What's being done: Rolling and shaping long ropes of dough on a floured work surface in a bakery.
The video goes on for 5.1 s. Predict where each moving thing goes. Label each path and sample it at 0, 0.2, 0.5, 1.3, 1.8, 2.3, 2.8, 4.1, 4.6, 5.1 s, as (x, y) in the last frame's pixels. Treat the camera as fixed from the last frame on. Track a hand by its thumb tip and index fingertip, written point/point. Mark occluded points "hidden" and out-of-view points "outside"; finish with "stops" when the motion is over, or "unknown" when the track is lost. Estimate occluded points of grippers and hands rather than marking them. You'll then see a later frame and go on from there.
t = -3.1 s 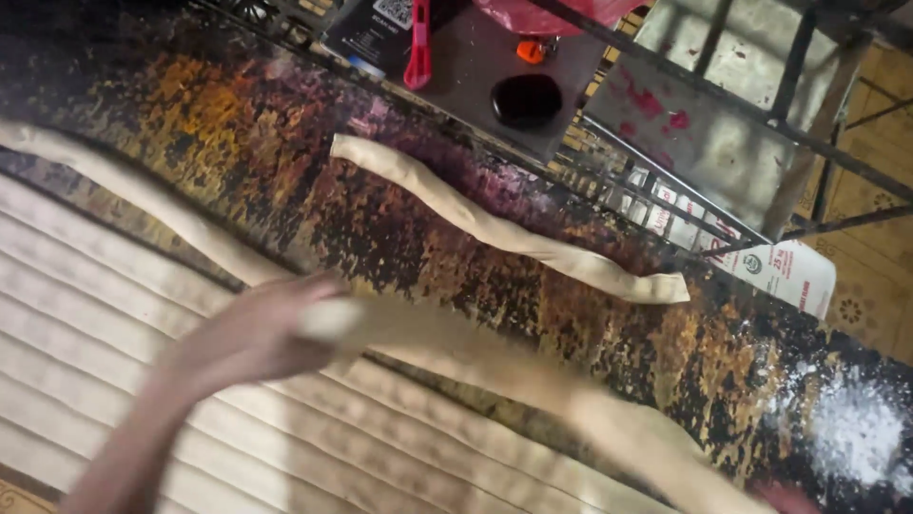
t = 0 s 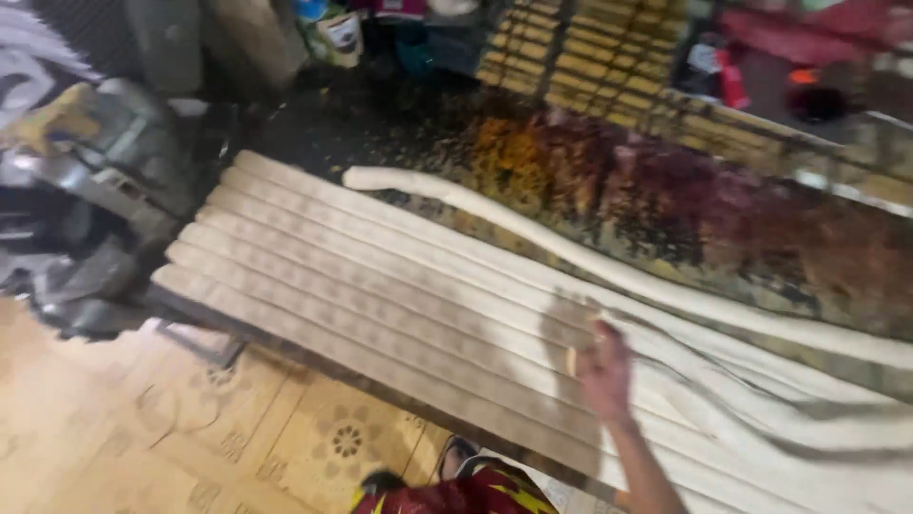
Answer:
long dough rope: (642, 283) (642, 283) (642, 283) (553, 272) (528, 267) (504, 256) (512, 242) (497, 260) (484, 255) (500, 261)
right hand: (585, 351)/(595, 327) (499, 327)/(505, 298) (434, 230)/(444, 197) (383, 167)/(387, 129) (355, 171)/(365, 136) (318, 162)/(330, 128) (309, 145)/(314, 119) (350, 173)/(356, 143) (305, 149)/(316, 121) (321, 164)/(326, 151)

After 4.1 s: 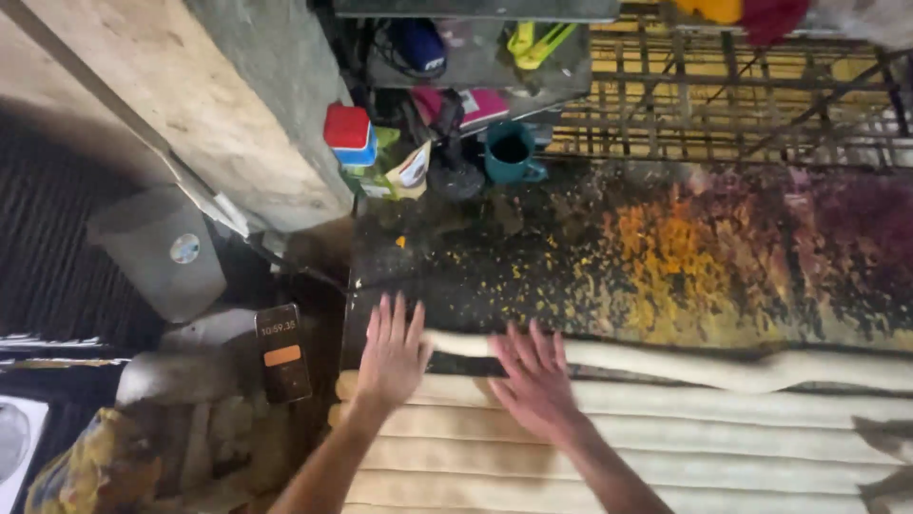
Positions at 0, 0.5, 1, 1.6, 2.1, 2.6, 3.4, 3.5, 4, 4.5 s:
long dough rope: (671, 364) (661, 370) (678, 368) (679, 364) (644, 361) (665, 362) (751, 367) (747, 358) (751, 364) (772, 373)
left hand: (431, 336)/(417, 299) (420, 339)/(410, 297) (368, 371)/(382, 354) (401, 371)/(405, 327) (443, 393)/(447, 356) (434, 359)/(435, 320) (494, 384)/(499, 356) (562, 380)/(571, 352) (618, 351)/(604, 315) (581, 351)/(568, 313)
right hand: (515, 365)/(512, 326) (450, 359)/(453, 318) (474, 367)/(473, 346) (429, 371)/(426, 328) (474, 397)/(466, 355) (505, 357)/(502, 320) (590, 379)/(590, 358) (643, 380)/(649, 353) (656, 362)/(665, 318) (601, 345)/(610, 306)

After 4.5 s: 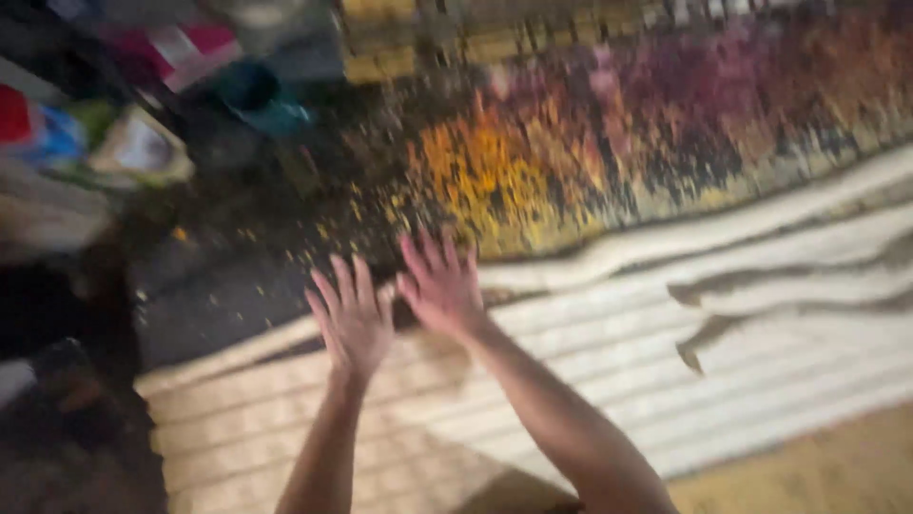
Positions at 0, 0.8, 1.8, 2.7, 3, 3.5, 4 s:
long dough rope: (613, 257) (679, 246) (704, 252) (748, 227) (749, 233) (726, 231) (716, 238)
left hand: (392, 299)/(367, 264) (463, 328)/(447, 302) (522, 324)/(517, 285) (631, 236)/(621, 203) (647, 261)/(641, 223) (595, 253)/(596, 211) (646, 273)/(629, 267)
right hand: (402, 289)/(402, 246) (655, 267)/(672, 223) (575, 307)/(572, 262) (652, 236)/(641, 197) (673, 247)/(664, 206) (612, 249)/(612, 210) (848, 207)/(837, 170)

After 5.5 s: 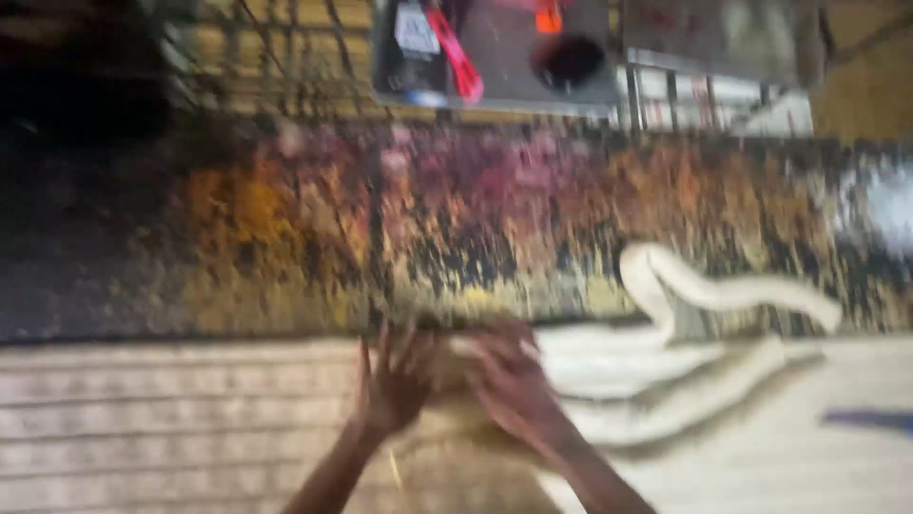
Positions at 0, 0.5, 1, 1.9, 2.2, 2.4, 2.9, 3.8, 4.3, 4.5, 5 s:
long dough rope: (478, 346) (518, 332) (541, 331) (587, 324) (550, 305) (547, 332) (583, 338) (592, 326) (583, 320) (589, 329) (686, 330)
left hand: (433, 366)/(440, 328) (371, 362)/(369, 328) (664, 264)/(646, 250) (586, 338)/(572, 296) (580, 311)/(566, 272) (555, 375)/(559, 322) (503, 357)/(498, 321) (640, 353)/(640, 316) (623, 329)/(621, 296) (553, 354)/(567, 312) (742, 281)/(705, 254)
right hand: (469, 369)/(465, 328) (585, 342)/(587, 328) (749, 290)/(757, 263) (759, 329)/(747, 286) (604, 300)/(601, 264) (599, 359)/(596, 322) (699, 329)/(686, 314) (680, 346)/(680, 311) (660, 324)/(666, 284) (693, 342)/(692, 309) (797, 259)/(801, 254)

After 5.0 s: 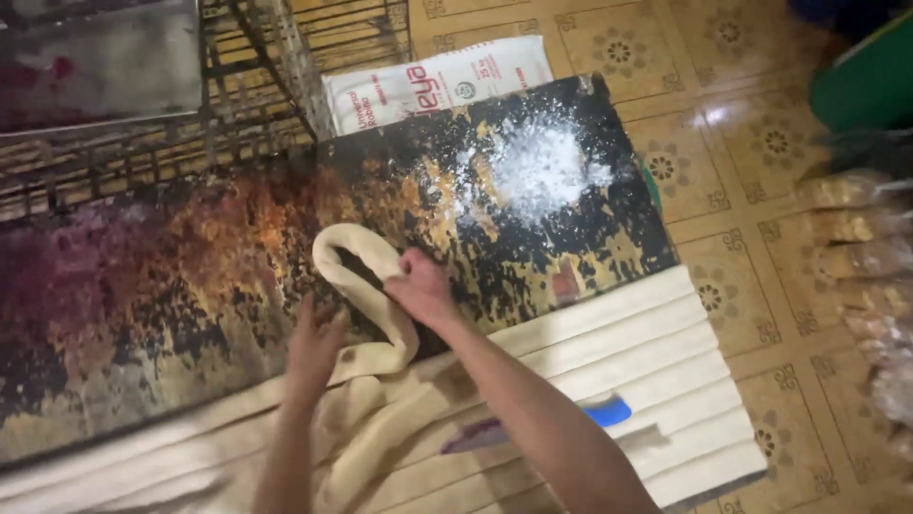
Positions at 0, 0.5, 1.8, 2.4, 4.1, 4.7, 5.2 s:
long dough rope: (185, 423) (169, 426) (125, 417) (124, 417) (261, 396) (335, 382) (310, 372)
left hand: (340, 318)/(309, 295) (427, 358)/(412, 327) (285, 346)/(274, 309) (269, 367)/(253, 330) (303, 408)/(301, 373) (452, 348)/(447, 323) (480, 313)/(467, 276)
right hand: (385, 280)/(405, 268) (424, 321)/(415, 284) (325, 351)/(311, 306) (319, 363)/(297, 333) (496, 284)/(498, 256) (557, 326)/(546, 288) (519, 327)/(507, 277)

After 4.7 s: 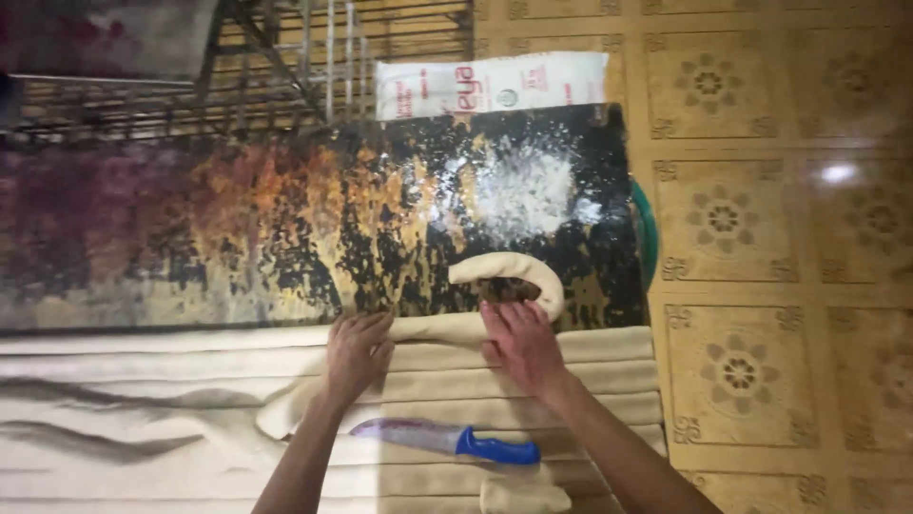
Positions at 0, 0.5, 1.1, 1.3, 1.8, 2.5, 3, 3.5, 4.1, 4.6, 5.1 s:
long dough rope: (257, 338) (241, 324) (220, 319) (223, 327) (300, 330) (363, 329) (319, 327) (374, 317) (407, 331) (444, 318) (409, 315)
left hand: (389, 341)/(391, 315) (416, 314)/(411, 275) (396, 323)/(386, 285) (358, 350)/(358, 314) (356, 353)/(358, 340) (499, 332)/(500, 311) (519, 352)/(514, 305) (496, 348)/(498, 305) (550, 328)/(554, 306) (589, 328)/(577, 305) (593, 315)/(585, 270)
right hand: (483, 346)/(483, 307) (457, 339)/(453, 286) (415, 311)/(411, 274) (396, 345)/(394, 313) (535, 283)/(557, 253) (641, 316)/(625, 297) (553, 324)/(548, 291) (521, 337)/(516, 302) (632, 275)/(633, 251) (658, 304)/(655, 288) (622, 304)/(626, 266)

